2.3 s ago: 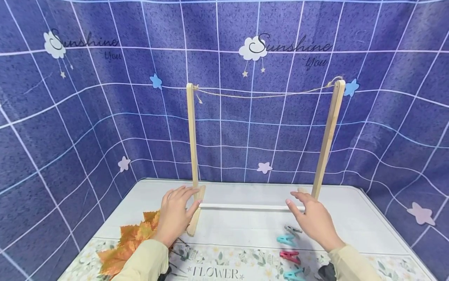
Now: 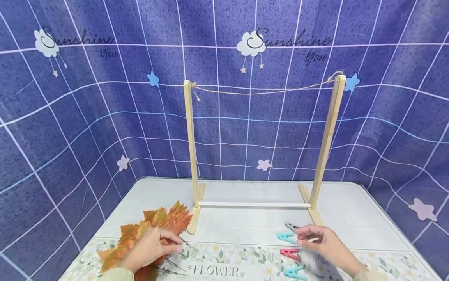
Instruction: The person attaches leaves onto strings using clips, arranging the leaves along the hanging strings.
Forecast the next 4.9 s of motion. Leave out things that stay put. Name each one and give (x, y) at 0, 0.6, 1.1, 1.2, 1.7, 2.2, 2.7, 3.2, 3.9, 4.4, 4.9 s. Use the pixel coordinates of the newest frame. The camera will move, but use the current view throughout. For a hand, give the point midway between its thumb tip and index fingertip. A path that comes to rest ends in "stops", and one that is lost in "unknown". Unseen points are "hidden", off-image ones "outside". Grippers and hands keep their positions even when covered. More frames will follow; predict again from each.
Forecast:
orange maple leaf: (114, 258) (114, 258) (114, 258) (114, 258) (114, 258) (114, 258) (114, 258) (119, 259) (140, 262) (153, 258) (163, 252)
turquoise clothespin: (295, 272) (295, 272) (295, 272) (295, 272) (295, 272) (294, 272) (292, 265) (292, 251) (290, 242) (288, 231) (286, 225)
left hand: (178, 247) (174, 263) (169, 273) (168, 273) (168, 275) (168, 274) (169, 272) (172, 263) (175, 249) (181, 237) (187, 224)
right hand: (291, 238) (294, 252) (294, 264) (294, 265) (294, 272) (293, 276) (291, 269) (290, 253) (290, 243) (285, 227) (283, 221)

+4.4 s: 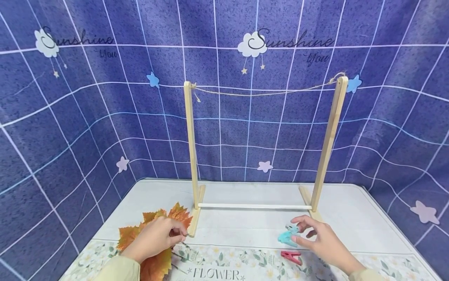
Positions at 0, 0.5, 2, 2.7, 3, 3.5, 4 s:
orange maple leaf: (153, 264) (164, 257) (198, 230) (204, 215) (205, 205) (209, 194) (214, 180)
turquoise clothespin: (290, 234) (287, 227) (277, 203) (271, 182) (269, 170) (262, 153) (253, 134)
left hand: (181, 239) (187, 227) (201, 194) (206, 180) (207, 172) (211, 160) (216, 144)
right hand: (286, 230) (285, 224) (270, 198) (266, 181) (265, 170) (259, 153) (251, 135)

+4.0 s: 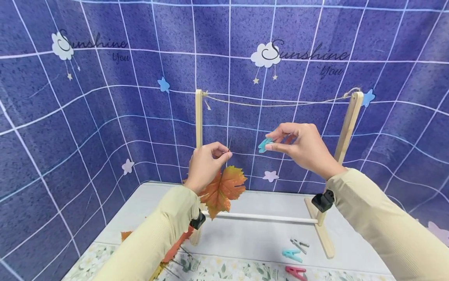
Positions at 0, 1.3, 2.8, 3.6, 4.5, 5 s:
orange maple leaf: (223, 190) (230, 160) (234, 153) (235, 150) (233, 159) (232, 156)
turquoise clothespin: (265, 144) (242, 98) (235, 97) (235, 98) (237, 101) (237, 101)
left hand: (226, 153) (227, 124) (228, 118) (228, 120) (228, 125) (226, 125)
right hand: (263, 145) (238, 94) (231, 91) (230, 92) (241, 98) (252, 105)

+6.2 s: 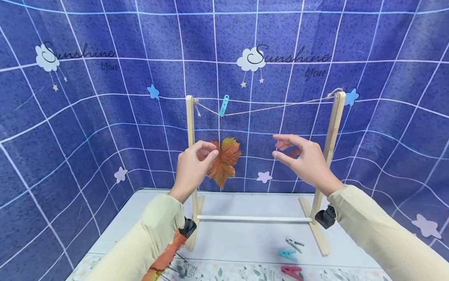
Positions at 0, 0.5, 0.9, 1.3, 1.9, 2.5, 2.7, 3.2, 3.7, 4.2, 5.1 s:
left hand: (212, 150) (205, 164) (199, 173) (191, 184) (179, 206) (174, 230) (173, 238) (172, 254) (169, 270) (169, 277) outside
right hand: (268, 144) (281, 161) (286, 174) (289, 188) (298, 207) (303, 228) (302, 235) (298, 250) (295, 258) (293, 265) (290, 273)

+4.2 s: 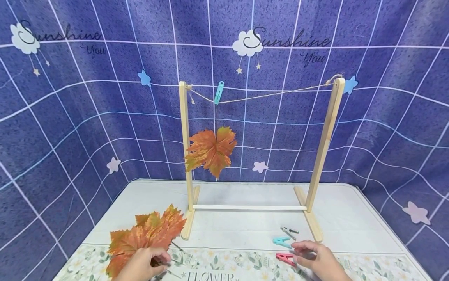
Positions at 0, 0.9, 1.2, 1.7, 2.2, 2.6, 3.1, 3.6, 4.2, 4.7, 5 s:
orange maple leaf: (128, 247) (128, 247) (128, 247) (134, 245) (138, 245) (139, 246) (137, 247) (143, 253) (151, 257) (158, 257) (165, 254)
red clothespin: (286, 258) (285, 257) (285, 258) (287, 256) (288, 253) (288, 251) (287, 244) (287, 233) (286, 220) (286, 211) (286, 202)
left hand: (165, 267) (166, 273) (166, 273) (168, 269) (169, 263) (171, 257) (173, 246) (177, 237) (178, 226) (186, 216) (194, 212)
right hand: (288, 253) (284, 261) (284, 262) (286, 260) (287, 257) (286, 254) (285, 245) (285, 235) (285, 218) (284, 209) (284, 199)

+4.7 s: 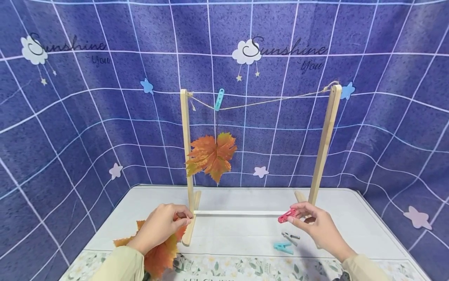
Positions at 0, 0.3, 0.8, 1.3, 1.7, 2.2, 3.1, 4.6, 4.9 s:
orange maple leaf: (161, 254) (169, 251) (186, 239) (201, 227) (210, 220) (222, 212) (236, 195) (249, 160) (250, 158)
red clothespin: (287, 215) (286, 206) (284, 198) (281, 187) (276, 179) (274, 163) (272, 131) (255, 100) (253, 98)
left hand: (187, 221) (195, 216) (204, 204) (211, 191) (217, 185) (227, 177) (241, 159) (245, 123) (245, 121)
right hand: (285, 213) (284, 203) (282, 195) (278, 185) (274, 176) (274, 164) (271, 129) (252, 96) (249, 95)

